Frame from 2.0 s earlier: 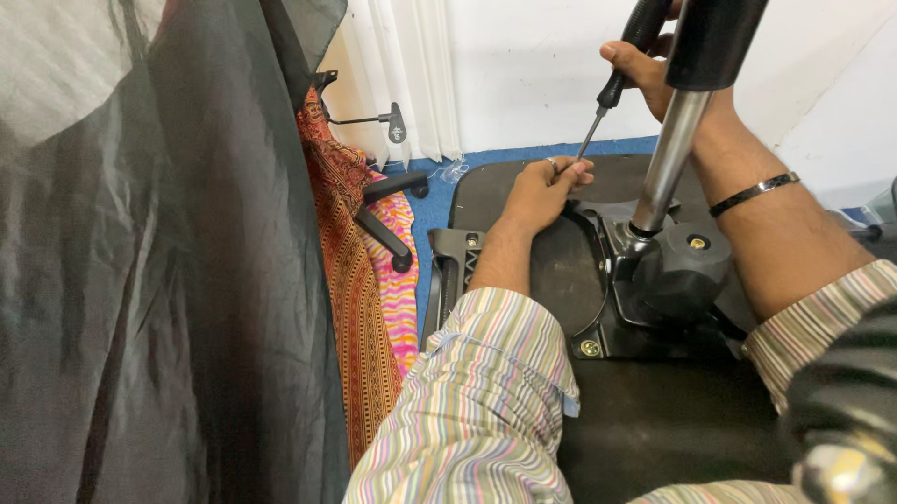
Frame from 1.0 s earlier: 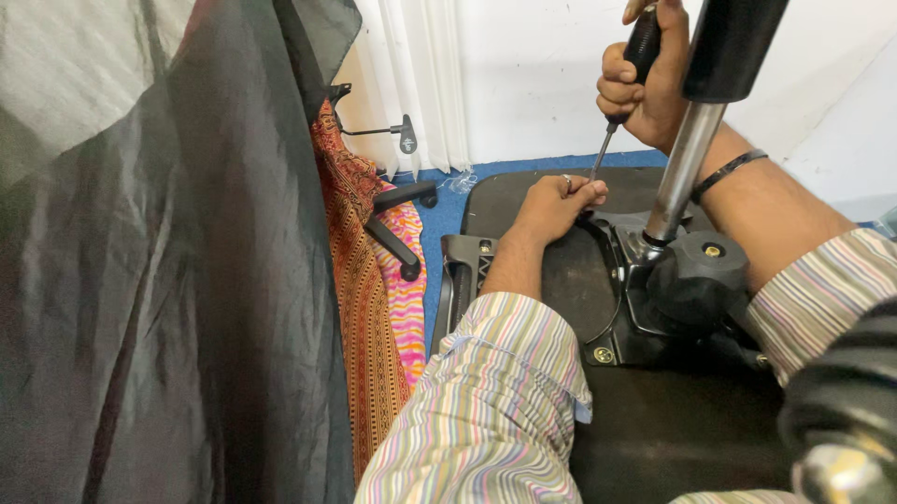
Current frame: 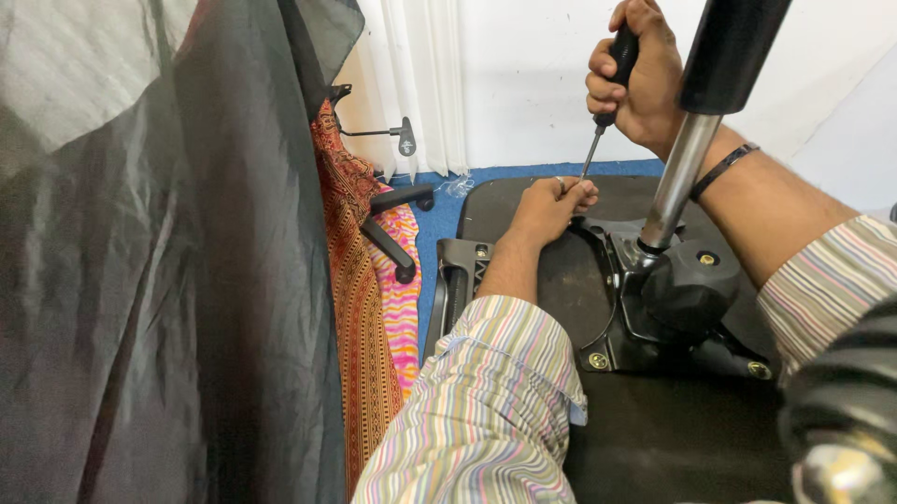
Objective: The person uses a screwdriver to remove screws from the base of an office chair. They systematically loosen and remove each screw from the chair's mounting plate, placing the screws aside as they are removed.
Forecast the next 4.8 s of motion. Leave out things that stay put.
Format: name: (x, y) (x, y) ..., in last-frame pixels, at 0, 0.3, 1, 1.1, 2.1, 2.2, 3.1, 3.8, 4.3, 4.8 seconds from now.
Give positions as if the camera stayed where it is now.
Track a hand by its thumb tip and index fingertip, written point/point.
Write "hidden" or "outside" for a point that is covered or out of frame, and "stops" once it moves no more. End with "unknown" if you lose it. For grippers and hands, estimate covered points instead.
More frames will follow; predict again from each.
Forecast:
left hand: (586, 187)/(588, 191) (589, 186)/(589, 192) (593, 186)/(590, 191) (596, 187)/(592, 191) (590, 176)/(583, 184) (590, 178)/(582, 185) (580, 189)/(577, 180) (590, 190)/(582, 181) (590, 183)/(579, 178) (584, 176)/(581, 171)
right hand: (638, 3)/(618, 31) (644, 2)/(623, 53) (662, 4)/(630, 35) (660, 3)/(639, 47) (649, 7)/(610, 19) (648, 14)/(622, 11) (629, 25)/(622, 19) (652, 34)/(637, 8) (634, 39)/(635, 7) (644, 27)/(622, 15)

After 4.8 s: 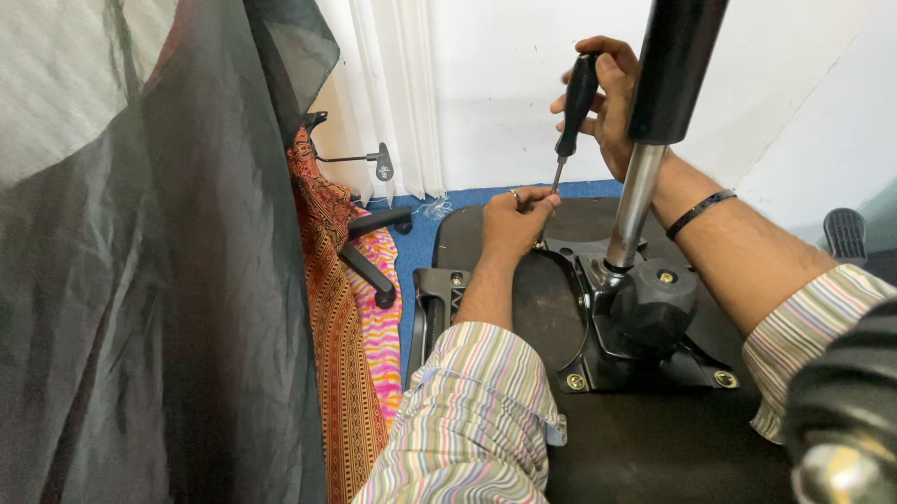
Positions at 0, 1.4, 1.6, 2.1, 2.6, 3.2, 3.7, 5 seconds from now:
right hand: (599, 64)/(579, 52) (573, 75)/(579, 61) (575, 75)/(582, 63) (584, 73)/(581, 48) (581, 75)/(582, 48) (567, 86)/(581, 57) (581, 80)/(580, 46) (581, 79)/(581, 50)

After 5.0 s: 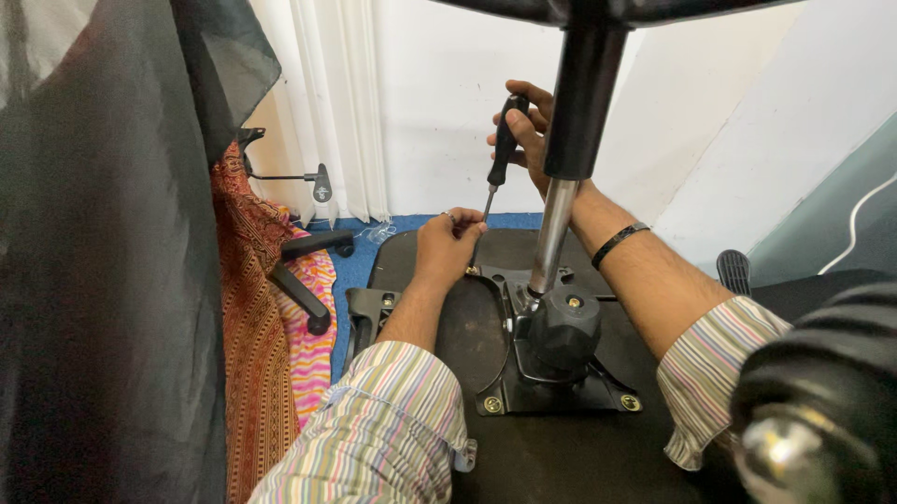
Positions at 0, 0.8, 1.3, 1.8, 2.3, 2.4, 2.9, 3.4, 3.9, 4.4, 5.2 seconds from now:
left hand: (482, 225)/(480, 219) (488, 230)/(481, 225) (486, 232)/(481, 228) (488, 233)/(476, 229) (490, 234)/(478, 230) (490, 234)/(478, 231) (489, 235)/(478, 233) (482, 238)/(471, 234) (482, 241)/(475, 239) (479, 236)/(470, 236) (482, 247)/(475, 241)

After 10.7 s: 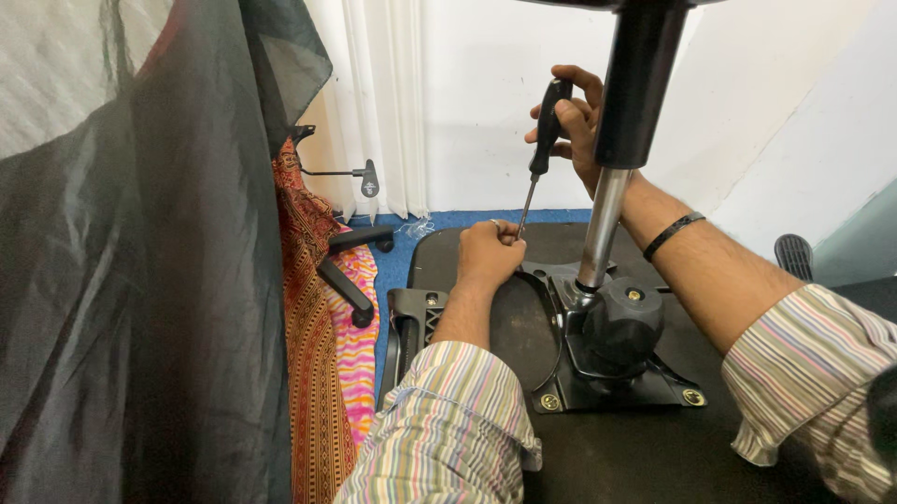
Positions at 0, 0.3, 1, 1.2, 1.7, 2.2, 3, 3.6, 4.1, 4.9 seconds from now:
left hand: (517, 240)/(514, 231) (522, 245)/(519, 236) (498, 225)/(512, 229) (505, 239)/(512, 234) (518, 256)/(519, 248) (522, 258)/(521, 250) (525, 246)/(521, 244) (516, 243)/(531, 234) (523, 241)/(517, 232) (529, 236)/(520, 232)
right hand: (557, 107)/(558, 70) (542, 110)/(555, 72) (557, 109)/(565, 72) (560, 109)/(568, 74) (559, 116)/(572, 84) (563, 113)/(576, 82) (554, 111)/(569, 79) (558, 115)/(575, 77) (569, 107)/(568, 70) (556, 115)/(569, 73)

